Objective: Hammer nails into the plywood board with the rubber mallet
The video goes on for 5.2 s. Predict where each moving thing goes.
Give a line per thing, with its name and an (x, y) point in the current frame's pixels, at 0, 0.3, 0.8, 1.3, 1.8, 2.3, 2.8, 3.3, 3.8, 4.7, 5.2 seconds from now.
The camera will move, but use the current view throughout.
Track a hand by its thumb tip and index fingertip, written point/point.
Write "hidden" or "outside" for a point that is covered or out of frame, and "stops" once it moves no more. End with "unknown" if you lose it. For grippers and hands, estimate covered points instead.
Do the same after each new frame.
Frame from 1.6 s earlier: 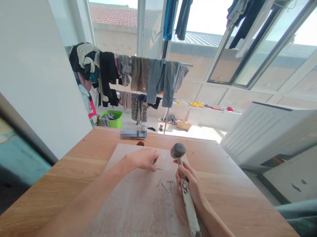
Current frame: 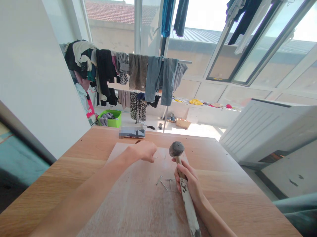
rubber mallet with wooden handle: (183, 183) (183, 182) (183, 183) (183, 180) (184, 177) (186, 175) (186, 178) (185, 178) (185, 178) (184, 179) (175, 180)
left hand: (151, 161)/(150, 159) (152, 162)/(151, 157) (153, 159)/(153, 157) (157, 154)/(159, 153) (157, 152)/(158, 152) (158, 153)/(160, 155) (156, 156)/(160, 159) (157, 155)/(161, 157) (157, 155)/(161, 156) (156, 157)/(158, 157) (157, 157)/(160, 154)
right hand: (177, 163)/(172, 160) (178, 162)/(172, 160) (177, 163)/(172, 159) (178, 162)/(172, 159) (181, 162)/(176, 160) (182, 160)/(178, 157) (182, 162)/(177, 159) (182, 162)/(177, 158) (181, 162)/(176, 158) (180, 159)/(174, 156) (170, 163)/(166, 165)

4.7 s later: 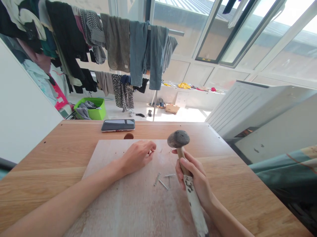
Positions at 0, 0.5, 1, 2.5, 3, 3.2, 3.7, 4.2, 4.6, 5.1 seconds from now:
rubber mallet with wooden handle: (188, 178) (177, 182) (177, 182) (176, 184) stops
left hand: (151, 152)/(154, 152) (152, 152)/(155, 149) (152, 152)/(156, 146) (150, 152)/(156, 147) (151, 152)/(154, 150) stops
right hand: (181, 156)/(172, 150) (169, 162)/(165, 163) (170, 163)/(161, 158) (167, 164)/(158, 160) stops

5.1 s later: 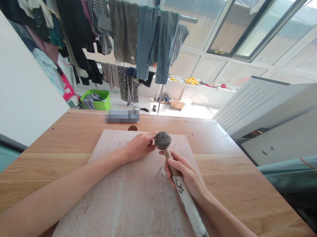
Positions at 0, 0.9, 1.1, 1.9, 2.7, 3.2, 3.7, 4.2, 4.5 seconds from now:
rubber mallet with wooden handle: (178, 178) (178, 178) (179, 178) (180, 178) (189, 175) (188, 174) stops
steel nail: (159, 172) (159, 172) (159, 172) (159, 172) (159, 172) (153, 159) (148, 148) (145, 139) (145, 140)
left hand: (154, 145)/(157, 145) (154, 145)/(158, 144) (153, 145)/(159, 143) (152, 145)/(159, 143) (160, 156)/(155, 152) (155, 174)/(162, 176) (152, 169)/(158, 175) (148, 143)/(149, 143) (146, 145)/(149, 144)
right hand: (169, 158)/(159, 154) (169, 158)/(160, 154) (169, 158)/(159, 153) (171, 156)/(161, 152) (184, 152)/(173, 148) (183, 153)/(173, 148) stops

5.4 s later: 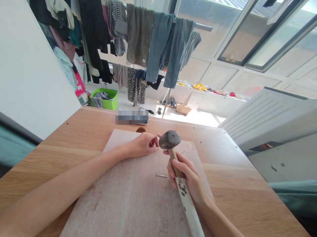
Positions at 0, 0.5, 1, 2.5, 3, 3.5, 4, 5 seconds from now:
rubber mallet with wooden handle: (180, 179) (180, 179) (193, 177) (198, 175) (187, 173) (185, 177) (170, 176) (166, 180)
steel nail: (161, 176) (161, 176) (161, 176) (163, 153) (145, 142) (144, 142) hidden hidden
left hand: (156, 148)/(161, 143) (156, 148)/(160, 144) (161, 148)/(161, 140) (162, 155)/(166, 158) (150, 146)/(150, 145) (149, 146)/(151, 144) (148, 147)/(151, 143) (150, 148)/(150, 145)
right hand: (173, 159)/(164, 154) (172, 159)/(163, 155) (192, 154)/(184, 147) (199, 151)/(192, 145) (183, 154)/(175, 148) (177, 157)/(169, 151) (163, 155)/(155, 150) (158, 160)/(151, 155)

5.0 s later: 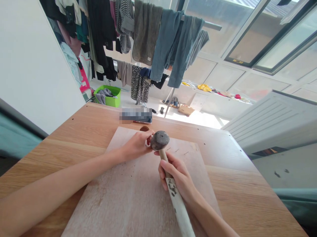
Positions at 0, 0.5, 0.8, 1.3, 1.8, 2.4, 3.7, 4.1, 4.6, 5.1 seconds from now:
rubber mallet with wooden handle: (170, 180) (181, 177) (189, 174) (188, 174) (188, 174) (187, 174) (168, 176) (177, 175) (175, 186) (173, 195)
steel nail: (164, 174) (164, 174) (164, 174) (166, 177) (155, 157) (145, 140) hidden hidden hidden hidden
left hand: (154, 147)/(155, 145) (153, 147)/(158, 140) (157, 152)/(160, 148) (165, 176)/(163, 180) (141, 141)/(141, 147) (146, 144)/(150, 145) (145, 146)/(149, 143) (146, 145)/(151, 139) stops
right hand: (163, 159)/(155, 154) (175, 155)/(168, 149) (186, 149)/(179, 145) (184, 151)/(178, 146) (184, 150)/(176, 146) (184, 151)/(176, 146) (165, 163)/(157, 154) (174, 159)/(166, 151) unknown

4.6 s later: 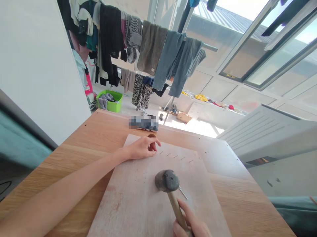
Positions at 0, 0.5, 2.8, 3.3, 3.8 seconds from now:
rubber mallet with wooden handle: (187, 191) (184, 200) hidden hidden (185, 195)
steel nail: (176, 184) (176, 184) hidden (146, 146) (146, 145)
left hand: (154, 153)/(160, 148) (154, 153)/(158, 147) (143, 147)/(144, 151) (148, 150)/(153, 149) (149, 151)/(153, 146)

